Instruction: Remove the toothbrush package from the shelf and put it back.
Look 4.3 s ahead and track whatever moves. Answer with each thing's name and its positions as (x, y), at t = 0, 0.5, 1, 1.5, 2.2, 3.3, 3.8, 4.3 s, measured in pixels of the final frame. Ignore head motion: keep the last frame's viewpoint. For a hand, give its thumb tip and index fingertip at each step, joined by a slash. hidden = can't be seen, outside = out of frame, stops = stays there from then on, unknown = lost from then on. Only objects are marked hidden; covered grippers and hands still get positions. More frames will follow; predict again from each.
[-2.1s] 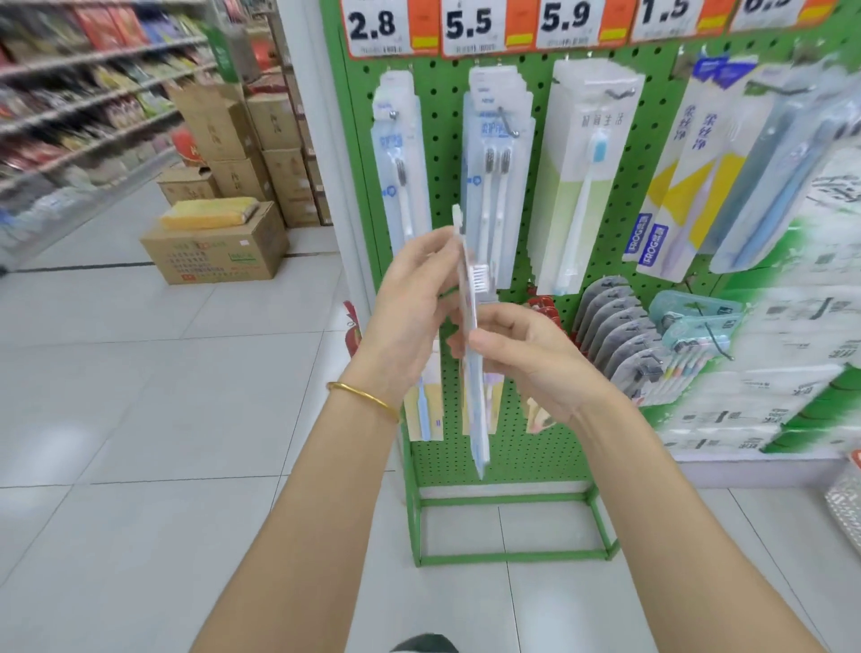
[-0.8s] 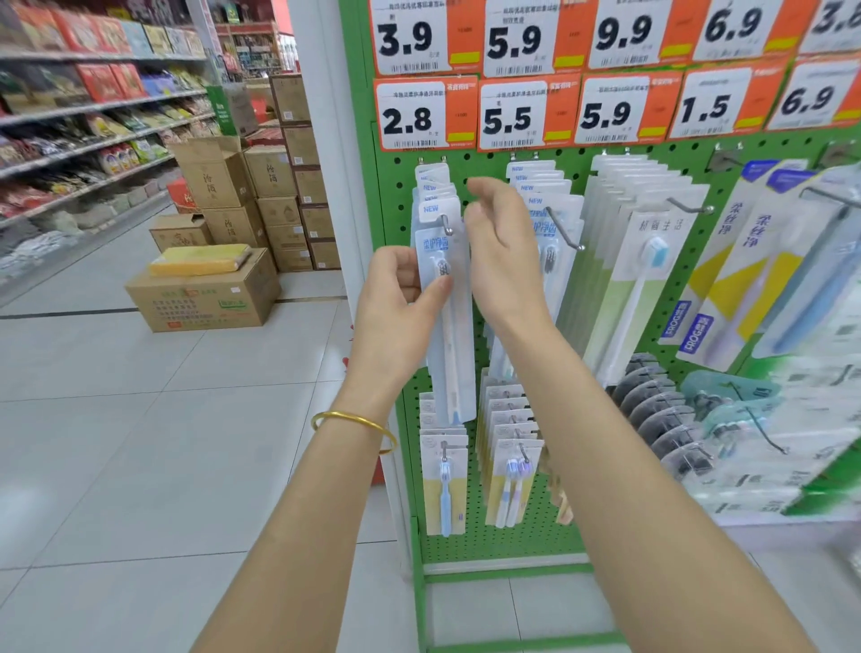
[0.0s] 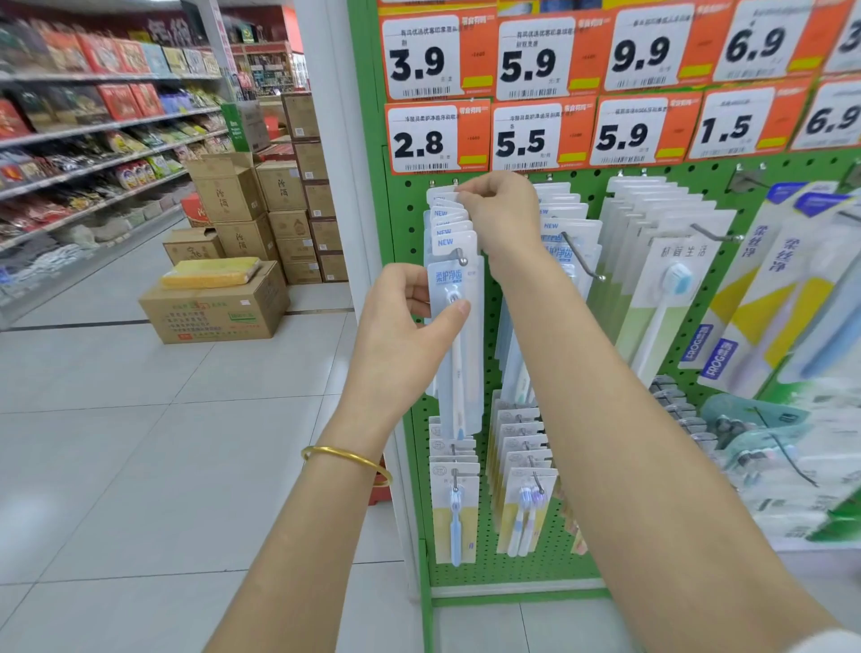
single toothbrush pack, pale blue: (468, 276) (493, 296) (503, 342) (535, 407) (615, 586) (664, 549) (639, 573) (622, 634)
left hand: (464, 295)/(444, 273) (462, 291)/(442, 273) (462, 291)/(441, 275) (462, 316)/(422, 288) (594, 480)/(584, 503) outside/(637, 584) outside/(649, 637) (594, 525)/(586, 517)
right hand: (461, 194)/(453, 193) (503, 205)/(485, 198) (530, 250)/(516, 243) (561, 311)/(548, 310) (629, 520)/(619, 543) (675, 533)/(670, 543) (653, 566)/(660, 553) (628, 621)/(624, 604)

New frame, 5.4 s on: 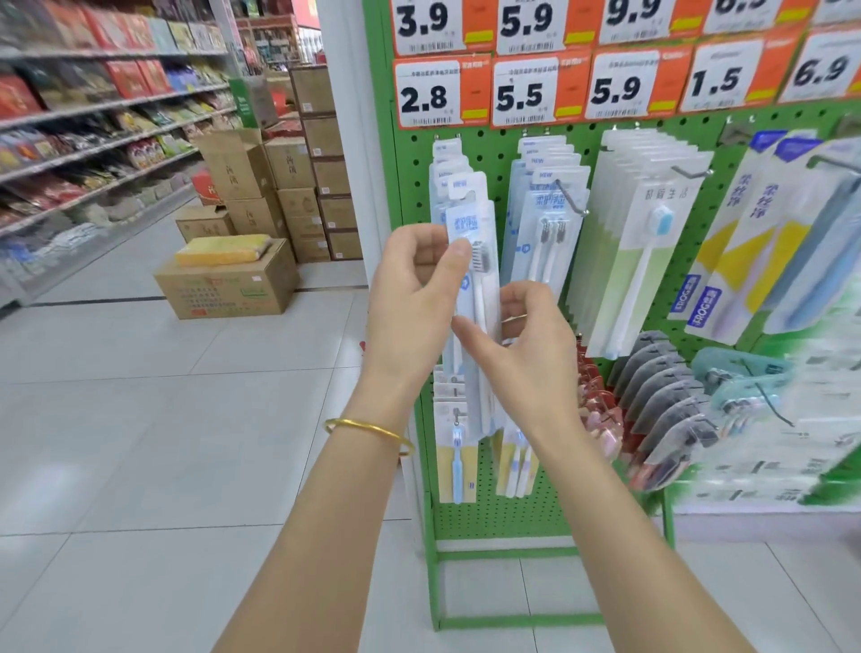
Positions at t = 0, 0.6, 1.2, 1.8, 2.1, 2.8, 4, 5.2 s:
single toothbrush pack, pale blue: (478, 307) (468, 291) (457, 273) (456, 277) (458, 278) (457, 277) (460, 295) (460, 295)
single toothbrush pack, pale blue: hidden hidden hidden hidden hidden (478, 218) (584, 414) (614, 519)
left hand: (459, 236)/(455, 231) (466, 234)/(448, 222) (458, 236)/(444, 220) (460, 234)/(432, 204) (463, 232)/(434, 201) (466, 236)/(434, 204) (557, 386)/(534, 356) (635, 540)/(605, 473)
right hand: (454, 312)/(496, 293) (447, 294)/(487, 286) (487, 173)/(480, 149) (475, 125)/(442, 148) (480, 121)/(445, 145) (491, 115)/(459, 137) (664, 315)/(581, 327) (624, 475)/(626, 481)

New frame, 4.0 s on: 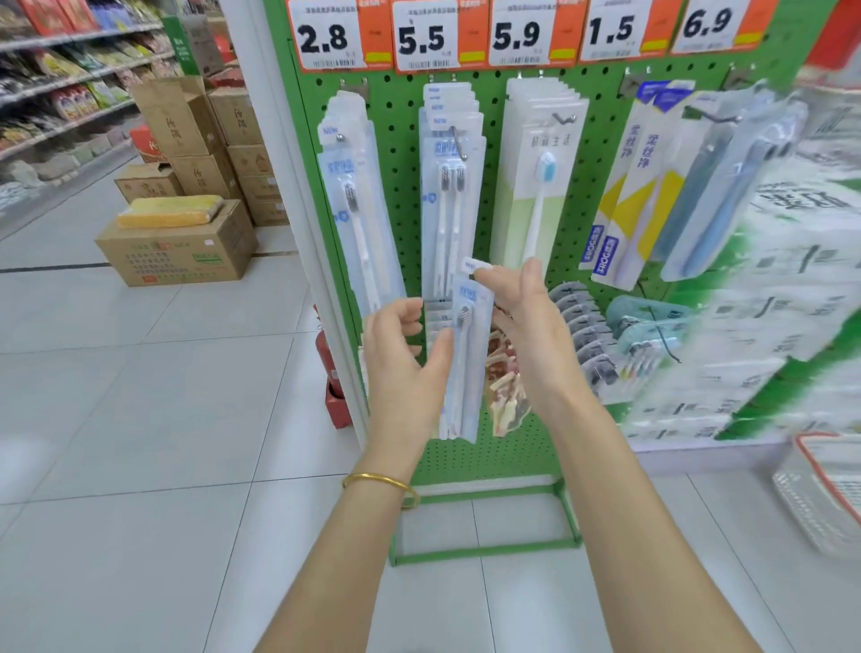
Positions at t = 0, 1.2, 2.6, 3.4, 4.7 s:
single toothbrush pack, pale blue: (465, 350) (503, 444) (486, 454) (435, 384) (363, 228)
left hand: (446, 326)/(424, 299) (518, 461)/(501, 407) (486, 402)/(483, 394) (387, 273)/(415, 274) (333, 188)/(337, 178)
right hand: (528, 256)/(468, 271) (517, 408)/(516, 413) (492, 433)/(488, 428) (414, 379)/(406, 351) (336, 220)/(377, 207)

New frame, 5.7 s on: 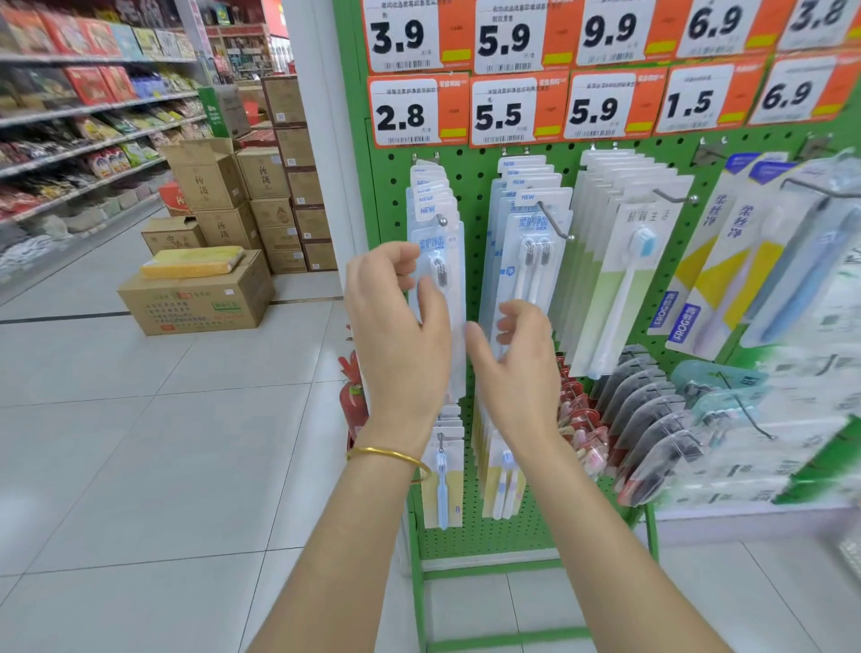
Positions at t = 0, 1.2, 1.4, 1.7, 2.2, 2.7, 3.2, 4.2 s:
twin toothbrush pack, pale blue: (527, 283) (533, 303) (543, 313) (559, 327) (577, 333) (647, 387) (687, 494) (678, 497)
left hand: (420, 275)/(419, 249) (509, 317)/(527, 295) (517, 318)/(532, 296) (528, 318)/(541, 300) (541, 320)/(547, 297) (639, 343)/(620, 330) (672, 399)/(650, 400) (714, 622)/(652, 518)
right hand: (472, 319)/(505, 299) (570, 292)/(563, 299) (580, 299)/(572, 306) (596, 313)/(587, 320) (614, 320)/(607, 326) (676, 365)/(670, 370) (701, 448)/(722, 465) (685, 464)/(685, 475)

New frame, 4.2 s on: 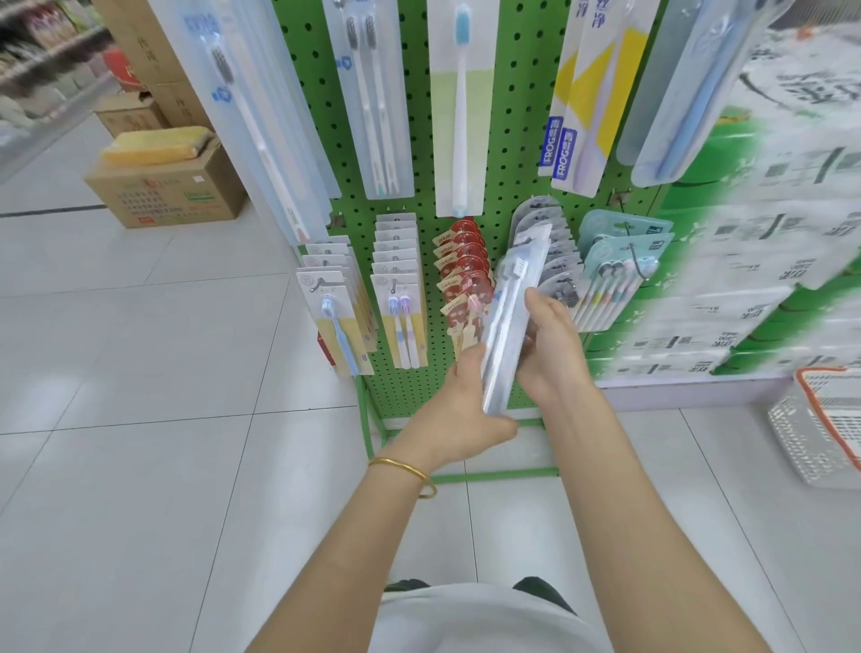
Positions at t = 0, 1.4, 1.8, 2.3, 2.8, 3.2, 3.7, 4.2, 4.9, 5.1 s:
twin toothbrush pack, pale blue: (511, 320) (444, 298) (395, 149) (376, 139) (377, 121) (380, 114) (375, 112) (373, 113) (368, 119) (366, 111)
twin toothbrush pack, pale blue: hidden hidden hidden hidden hidden hidden hidden (399, 77) (420, 191) (435, 219)
left hand: (513, 416)/(489, 341) (420, 162)/(436, 166) (321, 73)/(333, 70) (329, 57)/(314, 25) (356, 52)/(300, 1) (351, 50)/(302, 1) (344, 59)/(347, 29) (345, 56)/(348, 25) (355, 64)/(310, 27) (370, 109)/(307, 60)
right hand: (525, 292)/(520, 301) (428, 281)/(420, 267) (340, 146)/(409, 121) (333, 133)/(396, 120) (352, 95)/(386, 102) (396, 67)/(378, 61) (395, 54)/(365, 39) (404, 84)/(387, 72) (424, 189)/(423, 180) (444, 213)/(438, 205)

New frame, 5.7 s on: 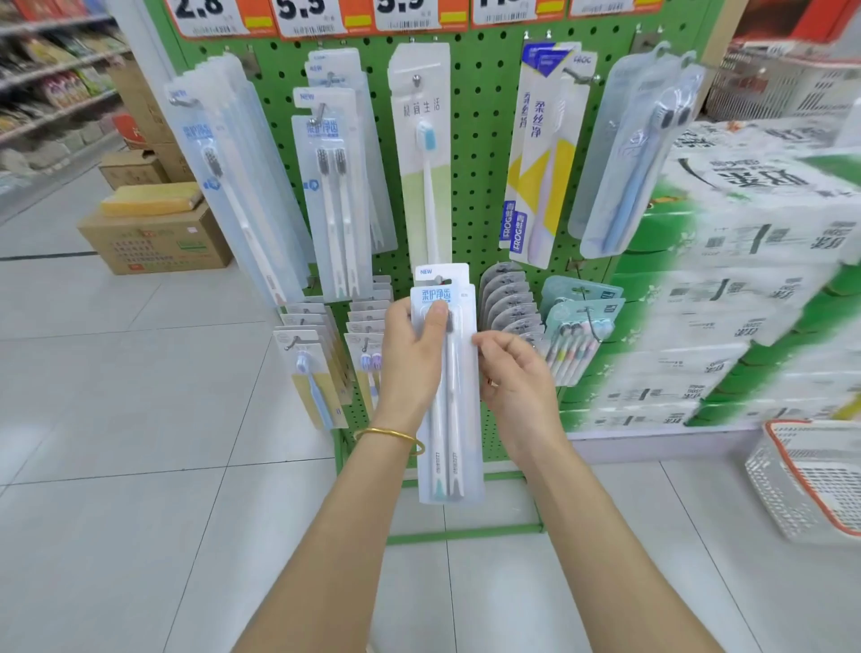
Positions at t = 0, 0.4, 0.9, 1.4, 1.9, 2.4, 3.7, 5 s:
twin toothbrush pack, pale blue: (447, 385) (451, 389) (495, 355) (492, 361) (454, 393) (416, 362) (338, 201) (337, 186)
left hand: (439, 300)/(436, 307) (461, 351)/(442, 323) (497, 453)/(460, 371) (482, 430)/(494, 390) (436, 305)/(441, 306) (388, 244)/(393, 226) (321, 176)/(278, 126) (328, 144)/(283, 89)
right hand: (478, 341)/(467, 340) (472, 338)/(471, 344) (517, 320)/(517, 323) (505, 338)/(514, 325) (463, 362)/(467, 349) (417, 340)/(382, 332) (317, 188)/(369, 183) (368, 105)/(336, 121)

